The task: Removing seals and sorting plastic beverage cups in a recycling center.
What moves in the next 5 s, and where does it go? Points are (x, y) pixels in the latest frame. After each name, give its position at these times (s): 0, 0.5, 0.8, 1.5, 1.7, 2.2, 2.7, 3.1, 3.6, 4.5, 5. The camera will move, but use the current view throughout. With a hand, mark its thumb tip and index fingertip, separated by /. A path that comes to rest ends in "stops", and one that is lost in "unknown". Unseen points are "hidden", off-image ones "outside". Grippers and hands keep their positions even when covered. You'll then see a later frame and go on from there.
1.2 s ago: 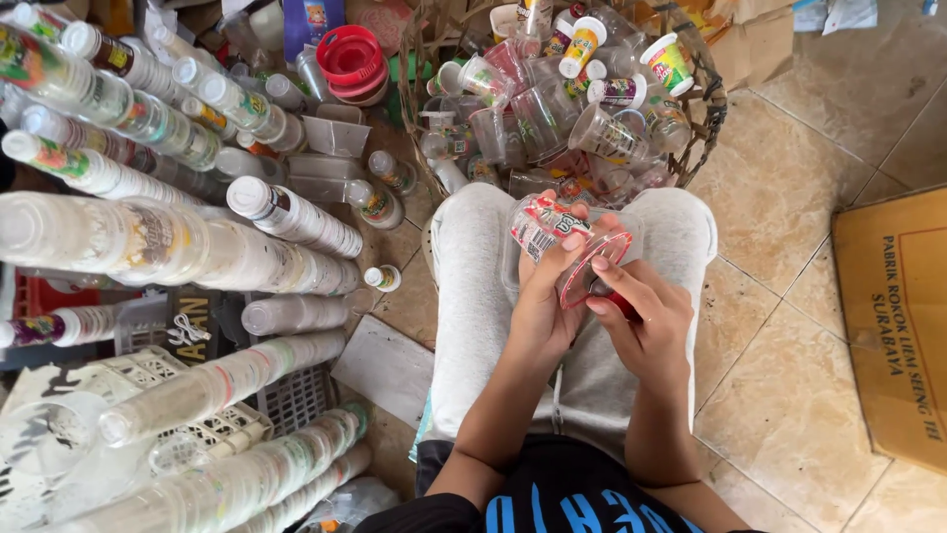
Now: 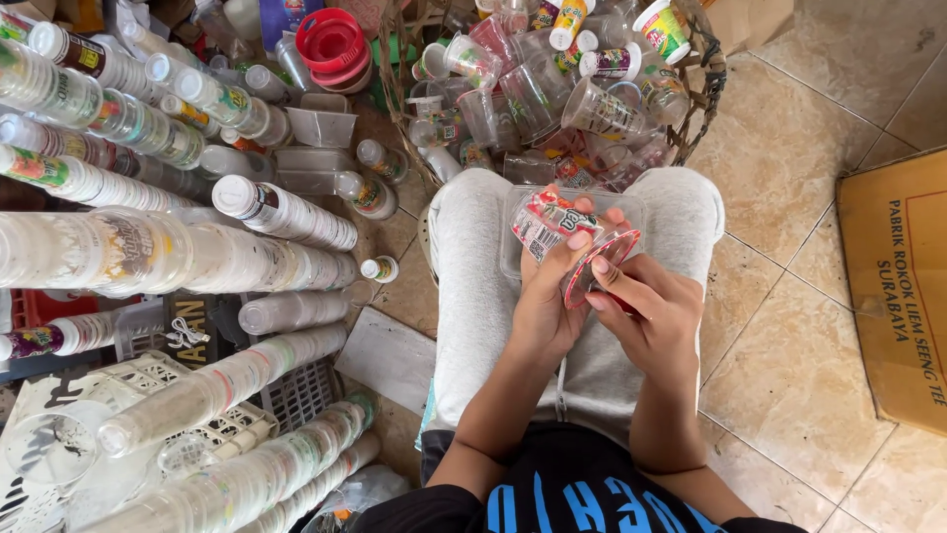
clear plastic cup with red label: (571, 238) (572, 242) (574, 244) (579, 254) (579, 254) (567, 239) (545, 218) (566, 234) (570, 234) (529, 216) (556, 217)
red utility knife: (621, 302) (627, 300) (635, 300) (639, 303) (633, 306) (625, 283) (599, 267) (612, 257) (614, 257) (654, 262) (677, 266)
left hand: (582, 232)/(587, 201) (579, 235)/(582, 207) (579, 236)/(579, 207) (593, 256)/(590, 223) (592, 255)/(584, 219) (586, 227)/(571, 201) (575, 207)/(522, 192) (597, 224)/(538, 206) (603, 220)/(542, 204) (545, 204)/(509, 184) (592, 228)/(561, 192)
right hand: (589, 291)/(586, 259) (597, 291)/(594, 260) (590, 312)/(607, 278) (602, 304)/(616, 272) (592, 310)/(612, 279) (590, 273)/(601, 259) (591, 231)/(595, 243) (639, 244)/(616, 234) (643, 241)/(618, 238) (641, 242)/(617, 251) (720, 226)/(677, 226)

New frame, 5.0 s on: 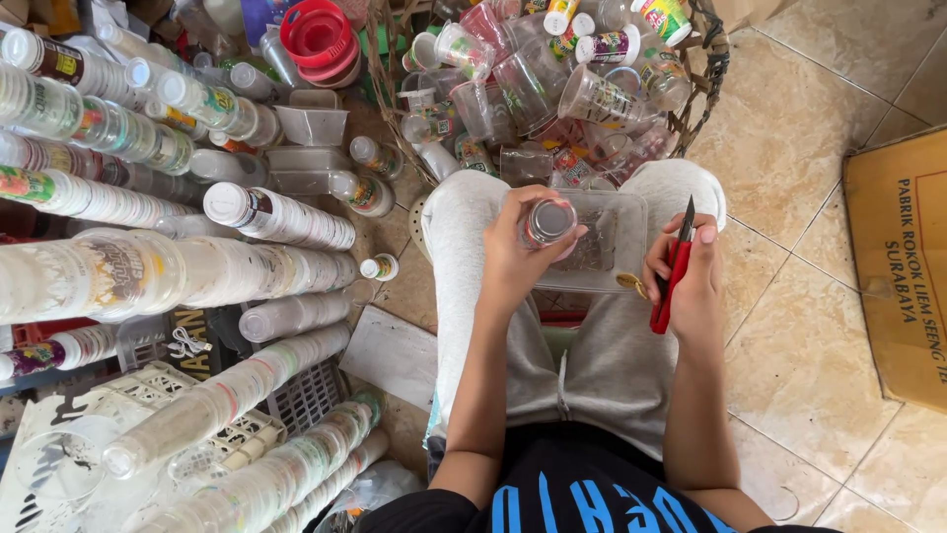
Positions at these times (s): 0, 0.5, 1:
clear plastic cup with red label: (547, 224) (480, 224) hidden
red utility knife: (673, 269) (615, 276) (559, 302)
left hand: (585, 234)/(551, 198) (528, 233)/(472, 191) (401, 294)/(371, 289)
right hand: (717, 229)/(671, 228) (659, 224)/(607, 237) (580, 241)/(541, 261)

